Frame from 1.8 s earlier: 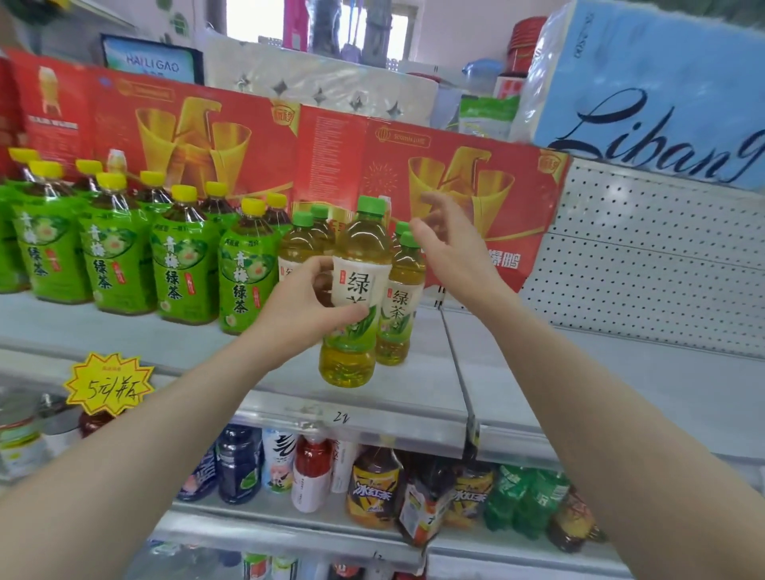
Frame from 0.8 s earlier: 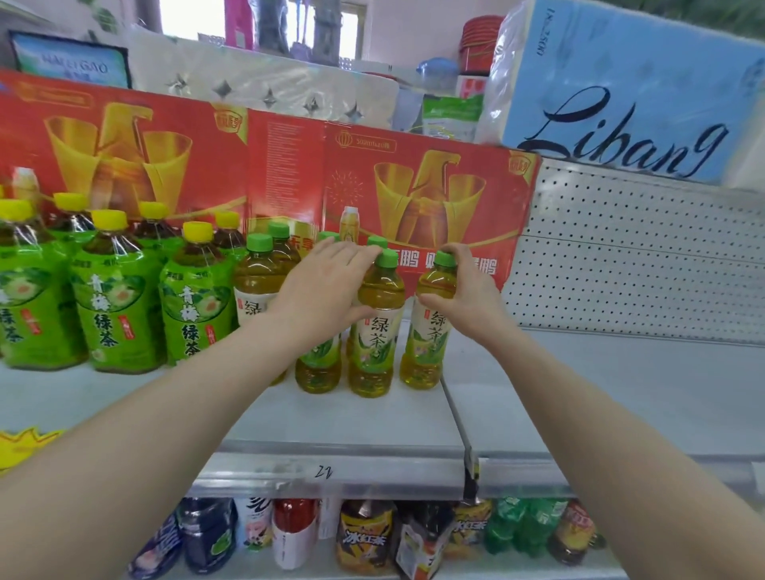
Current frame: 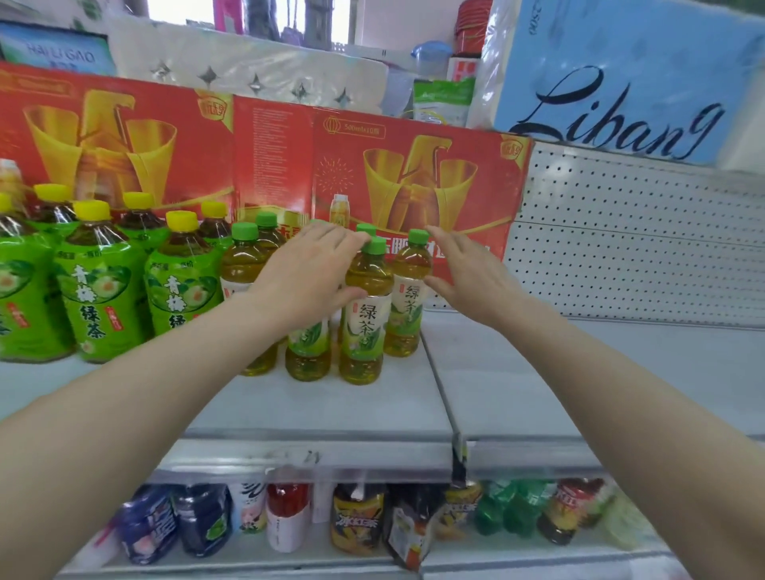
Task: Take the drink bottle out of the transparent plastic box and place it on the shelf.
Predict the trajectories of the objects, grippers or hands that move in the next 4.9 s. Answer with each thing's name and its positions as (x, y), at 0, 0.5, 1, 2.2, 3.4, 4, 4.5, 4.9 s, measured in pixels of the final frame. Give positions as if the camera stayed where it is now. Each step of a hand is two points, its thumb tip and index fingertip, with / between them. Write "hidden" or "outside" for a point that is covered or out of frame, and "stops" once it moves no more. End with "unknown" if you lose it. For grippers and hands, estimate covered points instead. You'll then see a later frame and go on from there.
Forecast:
small green tea bottle: hidden outside outside outside outside (517, 359) (426, 325) (416, 314)
small green tea bottle: hidden outside outside outside outside (373, 378) (324, 324) (337, 324)
left hand: (373, 295)/(367, 232) (466, 477)/(450, 428) outside outside outside (424, 398)/(367, 357) (363, 340)/(324, 304) (374, 343)/(339, 305)
right hand: (424, 278)/(432, 225) (561, 482)/(547, 433) outside outside outside (510, 368)/(542, 273) (414, 318)/(449, 261) (401, 310)/(441, 260)

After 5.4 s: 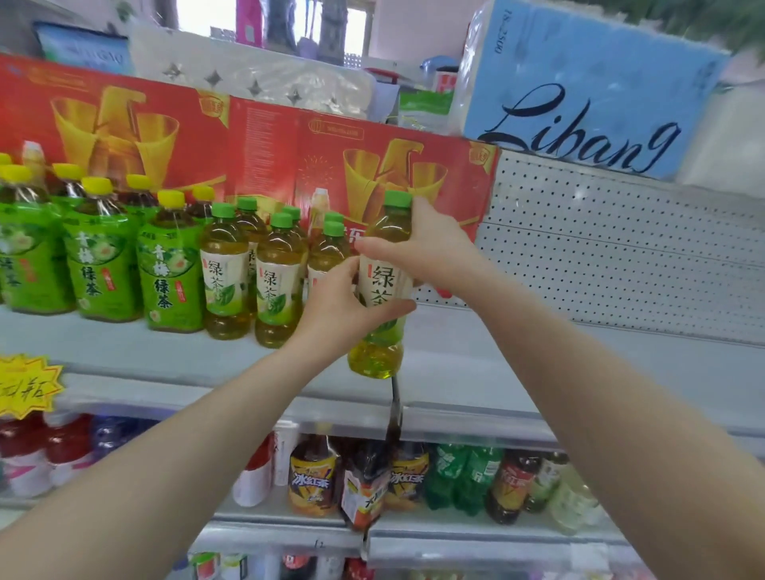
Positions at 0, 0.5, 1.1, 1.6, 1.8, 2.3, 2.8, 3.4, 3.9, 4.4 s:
small green tea bottle: (384, 287) (430, 309) (422, 299) stops
left hand: (415, 300)/(387, 267) (387, 280)/(391, 220) (376, 281)/(390, 222) (396, 283)/(400, 230) (409, 336)/(408, 283) outside outside outside outside outside
right hand: (357, 238)/(399, 211) (412, 279)/(436, 236) (412, 272)/(436, 233) (430, 282)/(442, 237) (471, 328)/(477, 280) outside outside outside outside outside

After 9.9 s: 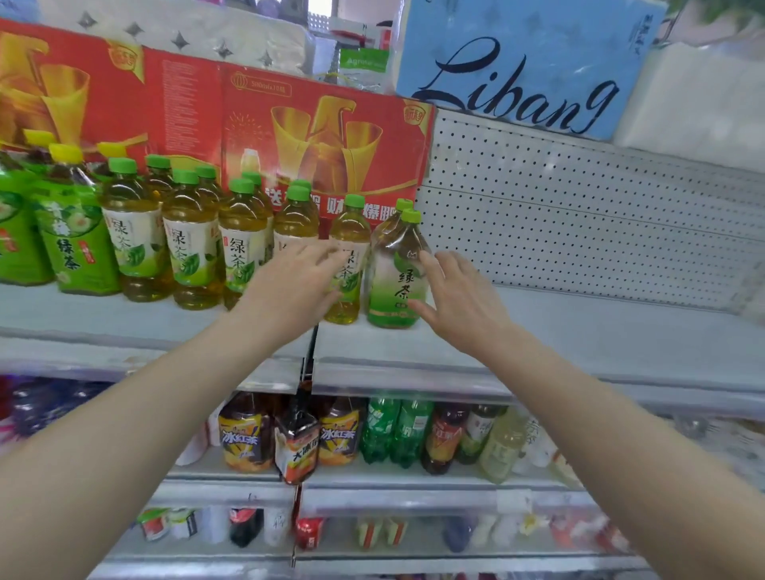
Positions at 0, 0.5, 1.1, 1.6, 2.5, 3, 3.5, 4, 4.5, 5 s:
left hand: (341, 293)/(346, 248) (284, 569)/(290, 531) outside outside outside outside outside outside outside outside
right hand: (408, 295)/(425, 248) outside/(390, 560) outside outside outside outside outside (341, 569)/(356, 568) outside outside

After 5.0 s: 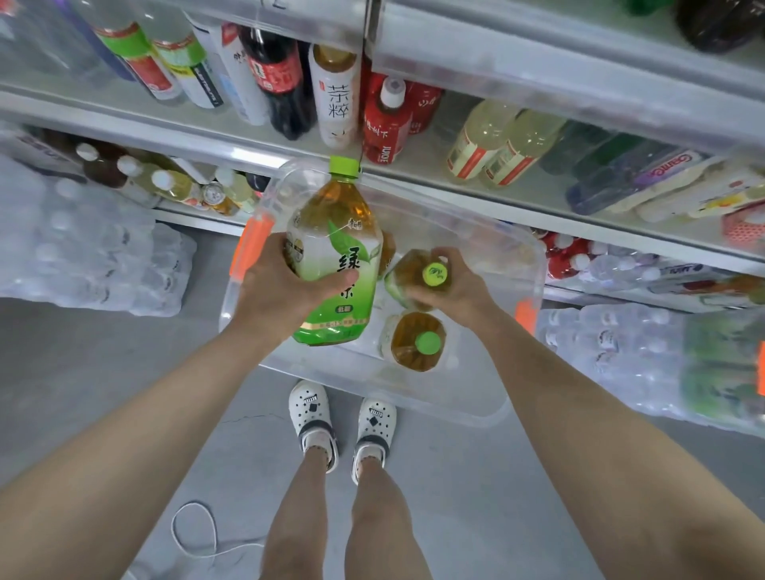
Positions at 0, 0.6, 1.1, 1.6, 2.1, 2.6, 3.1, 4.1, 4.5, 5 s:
large green tea bottle with lime cap: (333, 254) (339, 231) hidden hidden hidden hidden hidden hidden hidden hidden
large green tea bottle with lime cap: (417, 279) (485, 273) hidden hidden hidden hidden hidden hidden hidden hidden
left hand: (358, 274)/(314, 246) (373, 255)/(311, 215) unknown
right hand: (407, 289)/(432, 259) (466, 280)/(515, 241) unknown

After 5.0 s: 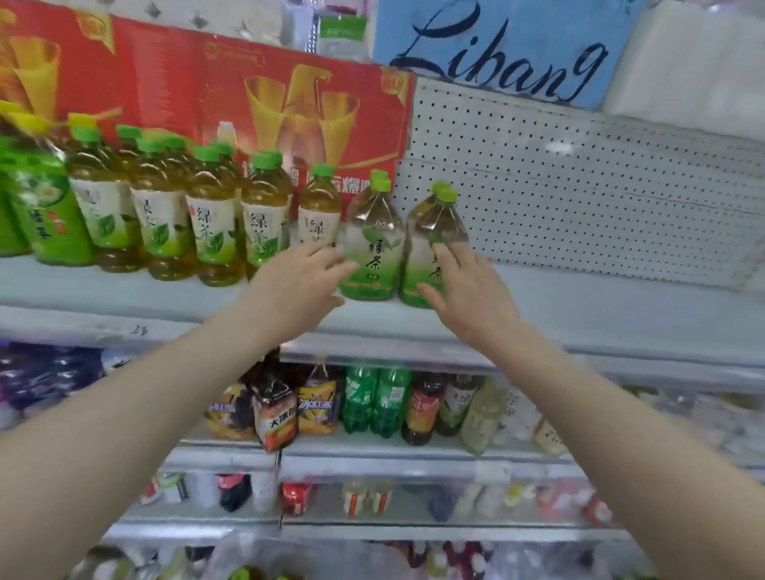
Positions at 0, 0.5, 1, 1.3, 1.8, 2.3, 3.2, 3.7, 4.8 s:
large green tea bottle with lime cap: outside outside outside outside outside outside outside (260, 509) (447, 243)
large green tea bottle with lime cap: outside outside outside outside outside outside outside (407, 512) (515, 269)
left hand: (336, 304)/(347, 264) outside/(205, 558) outside outside outside outside outside (287, 521)/(269, 466) (481, 238)/(409, 223)
right hand: (420, 280)/(441, 243) outside/(308, 543) outside/(281, 572) outside/(301, 573) (256, 518)/(255, 528) outside/(248, 570) outside/(322, 554) (407, 516)/(426, 440) (521, 261)/(527, 223)

